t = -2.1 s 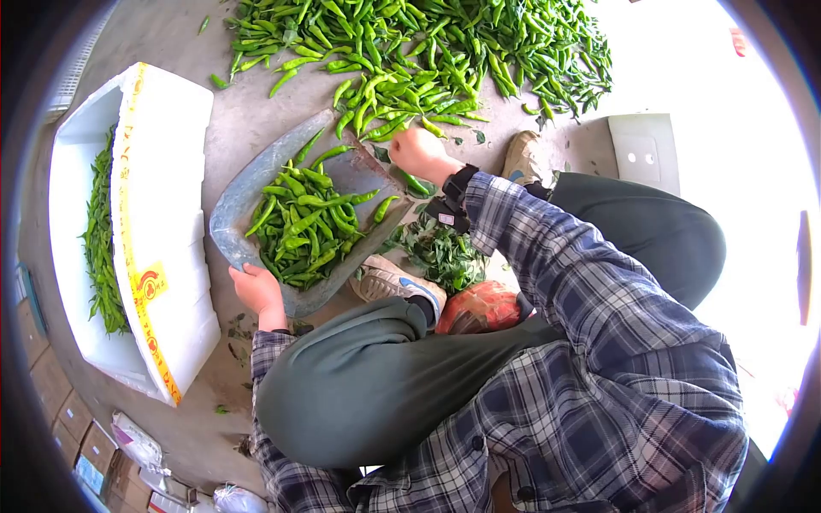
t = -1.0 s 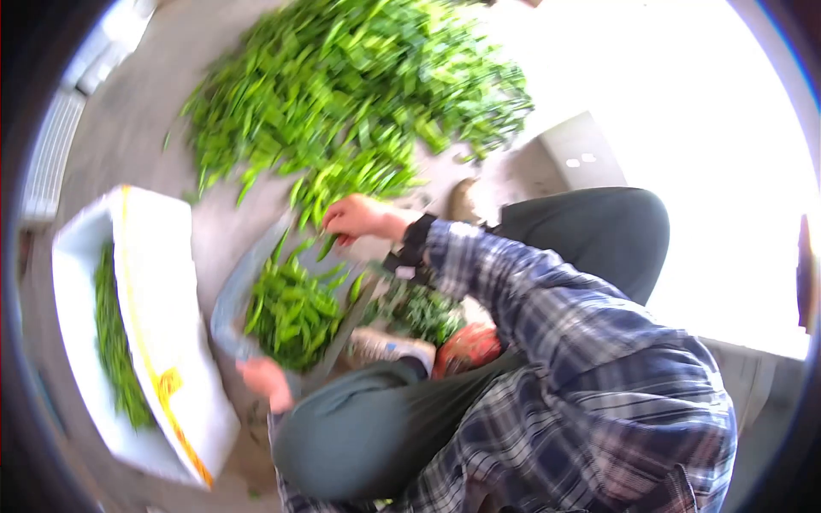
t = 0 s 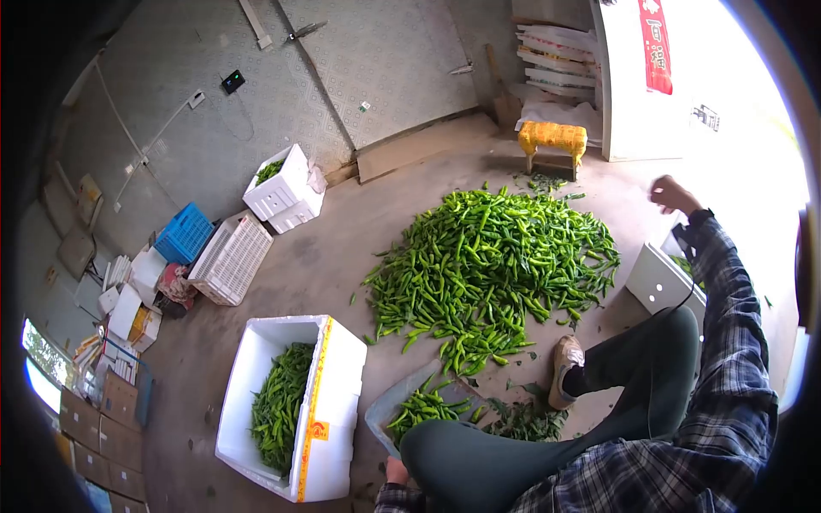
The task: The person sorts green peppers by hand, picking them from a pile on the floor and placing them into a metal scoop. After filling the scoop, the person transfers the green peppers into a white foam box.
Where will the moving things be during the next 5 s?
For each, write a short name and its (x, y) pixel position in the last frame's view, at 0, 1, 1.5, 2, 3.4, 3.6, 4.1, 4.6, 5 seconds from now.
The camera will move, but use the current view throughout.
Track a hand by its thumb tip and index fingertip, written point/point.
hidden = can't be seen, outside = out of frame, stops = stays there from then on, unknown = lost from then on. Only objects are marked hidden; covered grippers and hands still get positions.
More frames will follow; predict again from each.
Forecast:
handful of green peppers: hidden hidden hidden hidden (461, 341) (461, 341) (466, 358) (431, 382) hidden
left hand: (408, 461)/(394, 458) (406, 454)/(399, 450) (402, 452)/(392, 447) (387, 440)/(373, 439) (380, 435)/(372, 433) stops
right hand: (652, 196)/(654, 198) (479, 401)/(471, 395) (479, 407)/(473, 401) (489, 372)/(492, 369) (446, 375)/(437, 370) (459, 355)/(447, 347) (484, 357)/(473, 352) (446, 387)/(437, 379) (450, 364)/(449, 362)

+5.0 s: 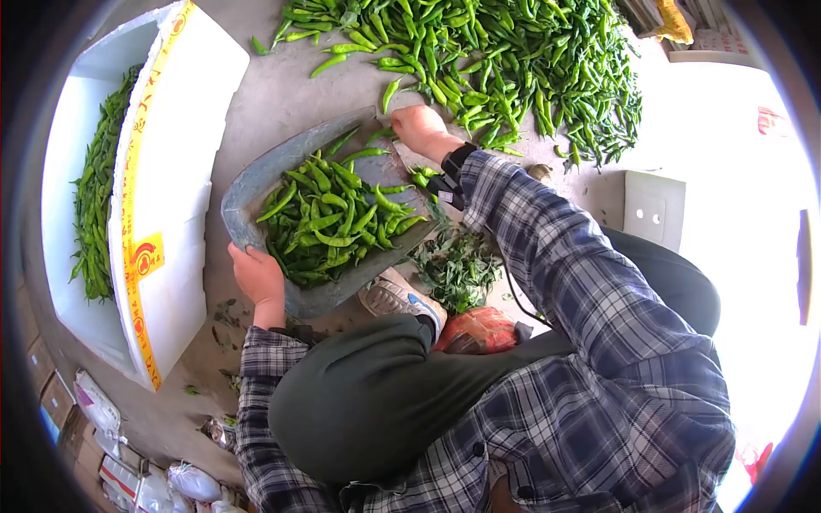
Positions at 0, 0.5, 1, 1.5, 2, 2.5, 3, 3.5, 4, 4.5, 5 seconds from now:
few green peppers: (387, 132) (409, 130) (409, 130) (416, 122) (363, 158) hidden hidden hidden hidden hidden hidden
dark green pepper: hidden hidden hidden hidden (426, 89) (414, 89) (485, 137) hidden hidden hidden hidden
light green pepper bunch: hidden hidden hidden (492, 165) (492, 165) (492, 165) (492, 165) (492, 165) (476, 173) (517, 143) (405, 197)
right hand: (394, 127)/(393, 121) (447, 178)/(442, 163) (427, 175)/(431, 156) (404, 144)/(390, 118) (384, 160)/(381, 139) (415, 101)/(420, 97) (479, 130)/(470, 130) (620, 243)/(620, 236) (481, 176)/(474, 164) (518, 155)/(524, 144) (430, 181)/(427, 163)

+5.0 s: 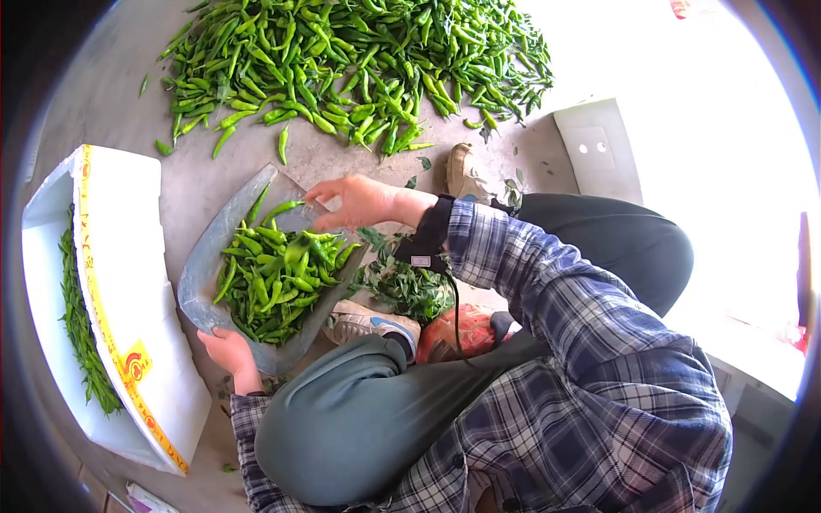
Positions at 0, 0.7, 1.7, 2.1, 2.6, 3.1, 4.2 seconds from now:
green pepper with leaves: hidden hidden (355, 131) (359, 136) (362, 152) (370, 159) hidden
right hand: (326, 216)/(322, 198) (397, 155)/(393, 147) (353, 140)/(364, 128) (352, 152)/(362, 156) (373, 155)/(367, 147) (371, 145)/(357, 154) (397, 103)/(404, 98)

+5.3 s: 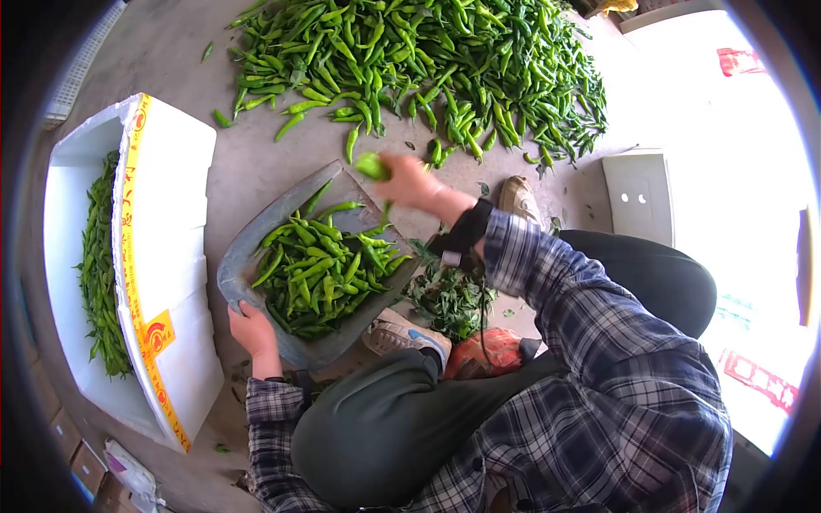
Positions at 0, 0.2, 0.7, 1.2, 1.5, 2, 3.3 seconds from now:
handful of green peppers: (372, 167) (311, 266) hidden hidden hidden hidden hidden
short green pepper: hidden hidden (436, 158) (437, 156) (396, 187) hidden hidden
handful of green peppers: hidden hidden (354, 119) (354, 119) (354, 119) (354, 119) (355, 153)
right hand: (372, 191)/(374, 167) (380, 194)/(367, 171) (393, 209)/(387, 189) (438, 166)/(448, 150) (395, 197)/(394, 182) (366, 132)/(343, 113) (355, 164)/(368, 149)

